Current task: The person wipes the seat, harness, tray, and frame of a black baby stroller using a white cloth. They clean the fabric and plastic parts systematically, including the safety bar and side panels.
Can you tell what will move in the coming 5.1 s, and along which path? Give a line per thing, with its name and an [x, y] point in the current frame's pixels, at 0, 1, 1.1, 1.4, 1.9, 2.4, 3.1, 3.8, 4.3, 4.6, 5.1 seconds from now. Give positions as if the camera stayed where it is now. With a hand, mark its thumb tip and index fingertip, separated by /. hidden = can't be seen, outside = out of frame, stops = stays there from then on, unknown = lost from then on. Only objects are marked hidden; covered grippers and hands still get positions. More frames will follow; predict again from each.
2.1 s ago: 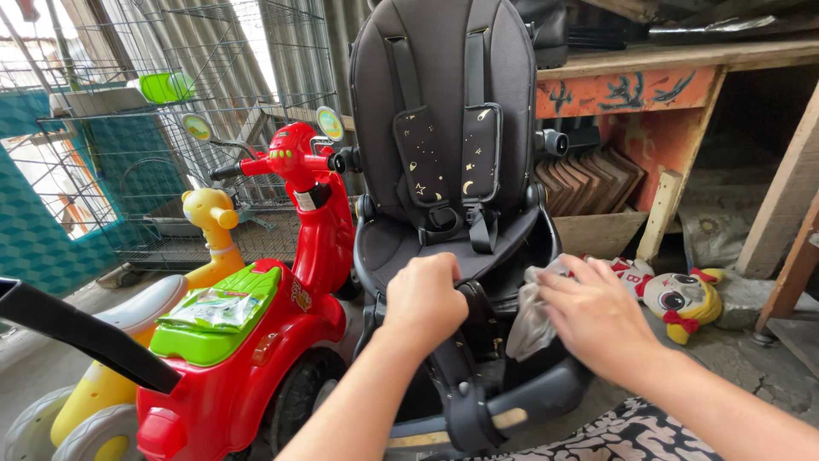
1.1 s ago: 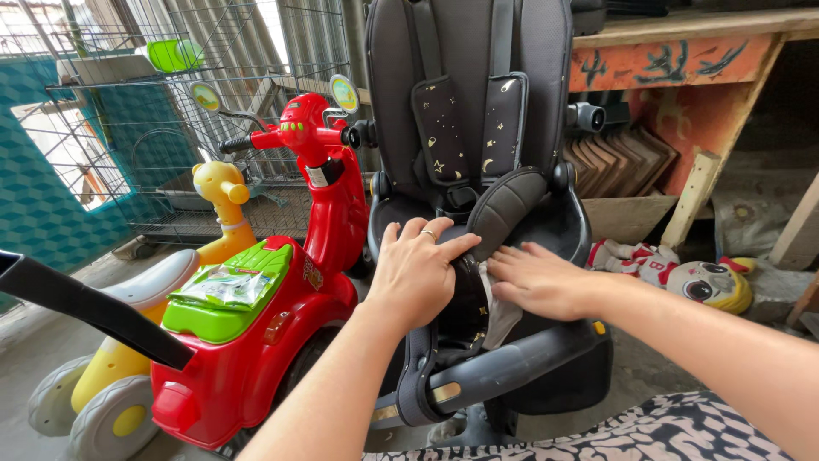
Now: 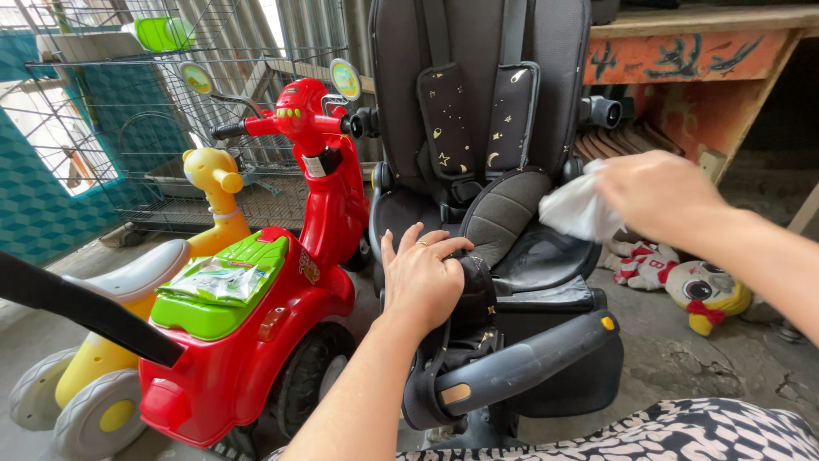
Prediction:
white cloth: [578, 207] [522, 307] [528, 310] [513, 297] [521, 285] [521, 280] [557, 221] [568, 206] [585, 269] [553, 263] [588, 220]
gray stroller safety bar with strap: [499, 374] [490, 379] [491, 379] [480, 377] [475, 373] [481, 371] [489, 375] stops
right hand: [603, 181]/[612, 186] [555, 315]/[505, 294] [568, 316]/[512, 293] [532, 327]/[480, 307] [516, 321]/[480, 314] [518, 302]/[507, 266] [550, 246]/[551, 225] [574, 208]/[591, 200] [600, 277]/[593, 266] [579, 258]/[560, 245] [564, 281]/[562, 242]

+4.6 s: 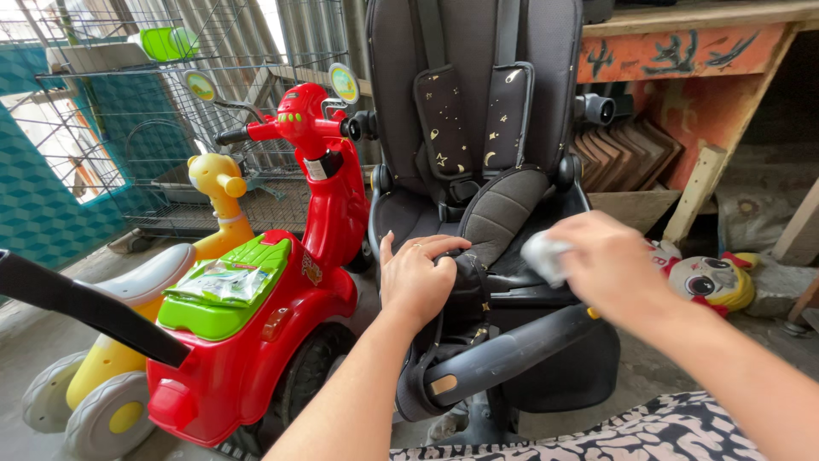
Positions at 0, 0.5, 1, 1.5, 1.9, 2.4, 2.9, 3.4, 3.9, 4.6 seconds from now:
white cloth: [545, 257] [579, 215] [560, 240] [529, 258] [562, 191] [536, 240] [539, 219] [574, 206] [539, 268] [520, 228]
dark gray stroller seat cushion: [480, 220] [481, 219] [478, 218] [478, 220] [479, 218] [480, 218] [481, 217] [479, 215] [481, 216] [466, 256]
gray stroller safety bar with strap: [484, 366] [483, 361] [486, 362] [483, 367] [485, 368] [485, 368] [484, 366] [484, 365] [486, 365] [523, 438]
left hand: [444, 262]/[467, 251] [446, 255]/[465, 248] [469, 245]/[466, 247] [468, 246]/[465, 248] [467, 246]/[466, 247] [468, 244]/[467, 247] [467, 244]/[466, 246] [466, 241]/[467, 244] [469, 245]/[470, 244] [482, 276]/[477, 270]
right hand: [570, 252]/[553, 240] [557, 275]/[555, 237] [574, 278]/[543, 247] [550, 285]/[521, 263] [557, 241]/[559, 215] [537, 279]/[524, 249] [523, 257]/[515, 231] [588, 234]/[569, 211] [555, 291]/[534, 272] [525, 211]/[527, 201]

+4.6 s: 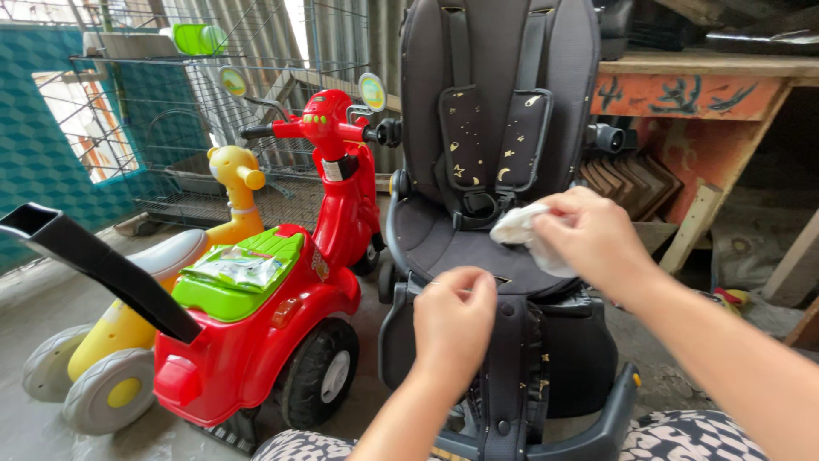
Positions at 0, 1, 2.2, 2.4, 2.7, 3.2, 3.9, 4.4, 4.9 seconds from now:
white cloth: [532, 236] [438, 227] [439, 218] [436, 211] [413, 202] [409, 257] [420, 261] [428, 229] [447, 201]
dark gray stroller seat cushion: [481, 256] [474, 227] [489, 226] [489, 221] [487, 223] [492, 229] [480, 224] [468, 220] [502, 226]
left hand: [496, 276]/[490, 271] [454, 252]/[460, 241] [473, 247]/[473, 236] [469, 234]/[463, 216] [449, 237]/[420, 206] [483, 296]/[422, 253] [488, 323]/[428, 263] [445, 265]/[449, 255] [462, 234]/[465, 220]
right hand: [539, 220]/[540, 212] [498, 230]/[510, 236] [518, 228]/[525, 242] [519, 228]/[526, 244] [519, 233]/[527, 248] [522, 236]/[528, 251] [493, 231]/[509, 220] [461, 220]/[475, 227] [536, 225]/[549, 244]

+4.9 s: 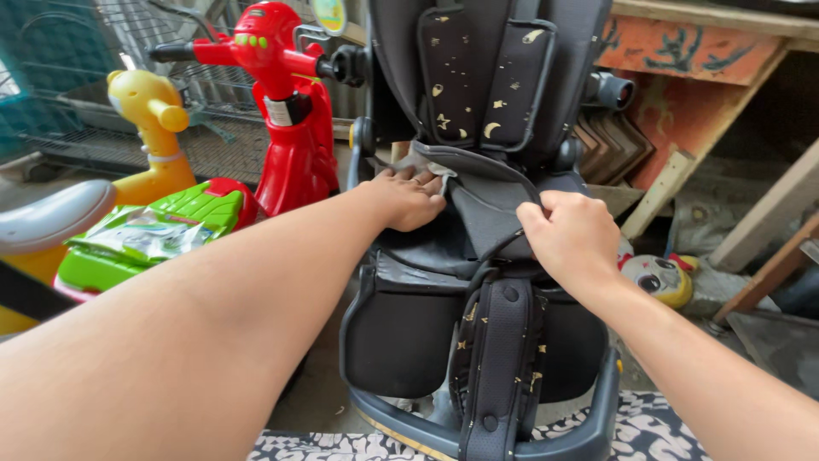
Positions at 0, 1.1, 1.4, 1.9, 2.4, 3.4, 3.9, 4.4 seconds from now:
white cloth: [420, 166] [402, 162] [413, 179] [388, 236] [408, 185] [426, 272] [390, 269] [365, 213]
left hand: [436, 209]/[439, 189] [446, 186]/[420, 162] [457, 216]/[427, 182] [459, 278]/[423, 246] [434, 203]/[427, 184] [493, 344]/[462, 273] [448, 326]/[388, 251] [387, 218]/[340, 177]
right hand: [530, 205]/[542, 228] [521, 213]/[532, 231] [522, 217]/[532, 235] [523, 222]/[536, 241] [525, 220]/[538, 239] [526, 227]/[538, 244] stops

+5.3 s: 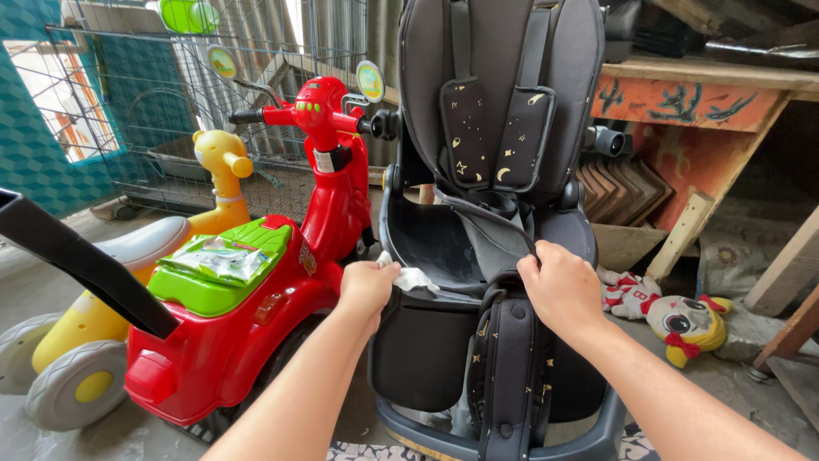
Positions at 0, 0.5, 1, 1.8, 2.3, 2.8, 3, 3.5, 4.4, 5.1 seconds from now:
white cloth: [404, 274] [390, 219] [399, 270] [469, 277] [402, 270] [367, 255] [362, 229] [529, 275] hidden [518, 252]
dark gray stroller seat cushion: [496, 238] [501, 235] [493, 236] [496, 235] [497, 237] [484, 244] stops
left hand: [397, 266]/[399, 274] [375, 195]/[393, 207] [412, 260]/[409, 267] [475, 308]/[487, 297] [399, 280]/[400, 281] [358, 254]/[363, 254] [352, 239]/[359, 228] [514, 255]/[510, 249] [420, 271]/[413, 245] [415, 272]/[411, 246]
right hand: [528, 253]/[541, 268] [530, 253]/[543, 265] [525, 253]/[538, 266] [525, 256]/[537, 267] [525, 260]/[536, 269] [425, 287]/[429, 268] [434, 313]/[432, 277] [527, 266]/[533, 245] [509, 227]/[503, 220] [535, 250]/[519, 243]

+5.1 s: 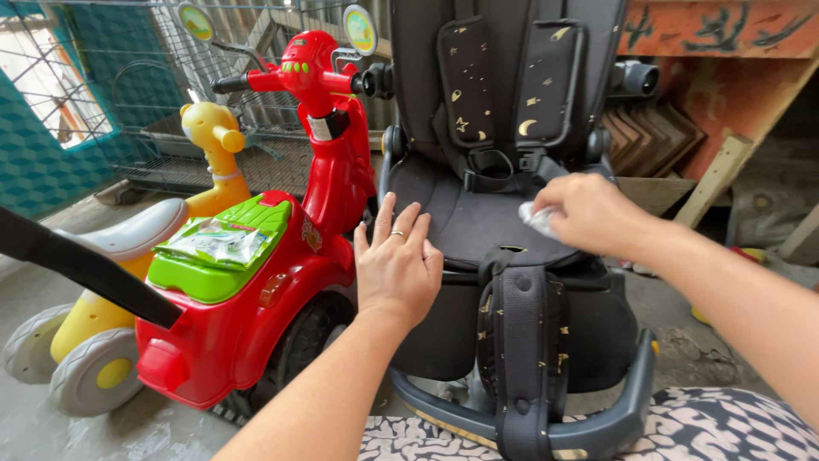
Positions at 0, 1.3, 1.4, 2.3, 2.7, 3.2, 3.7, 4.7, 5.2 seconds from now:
white cloth: [539, 219] [606, 330] [606, 341] [534, 240] [544, 418] [507, 311] [511, 267] [659, 211] [603, 264]
left hand: [427, 246]/[421, 218] [434, 244]/[428, 215] [434, 244]/[428, 215] [426, 246]/[423, 218] [428, 247]/[423, 218] [422, 246]/[419, 218] [434, 242]/[421, 218] [505, 245]/[484, 213] [504, 248]/[485, 219]
right hand: [557, 215]/[540, 209] [615, 365]/[599, 353] [622, 366]/[609, 359] [551, 250]/[530, 244] [578, 447]/[560, 446] [516, 359]/[501, 354] [538, 278]/[515, 263] [646, 256]/[640, 239] [599, 289]/[601, 281]

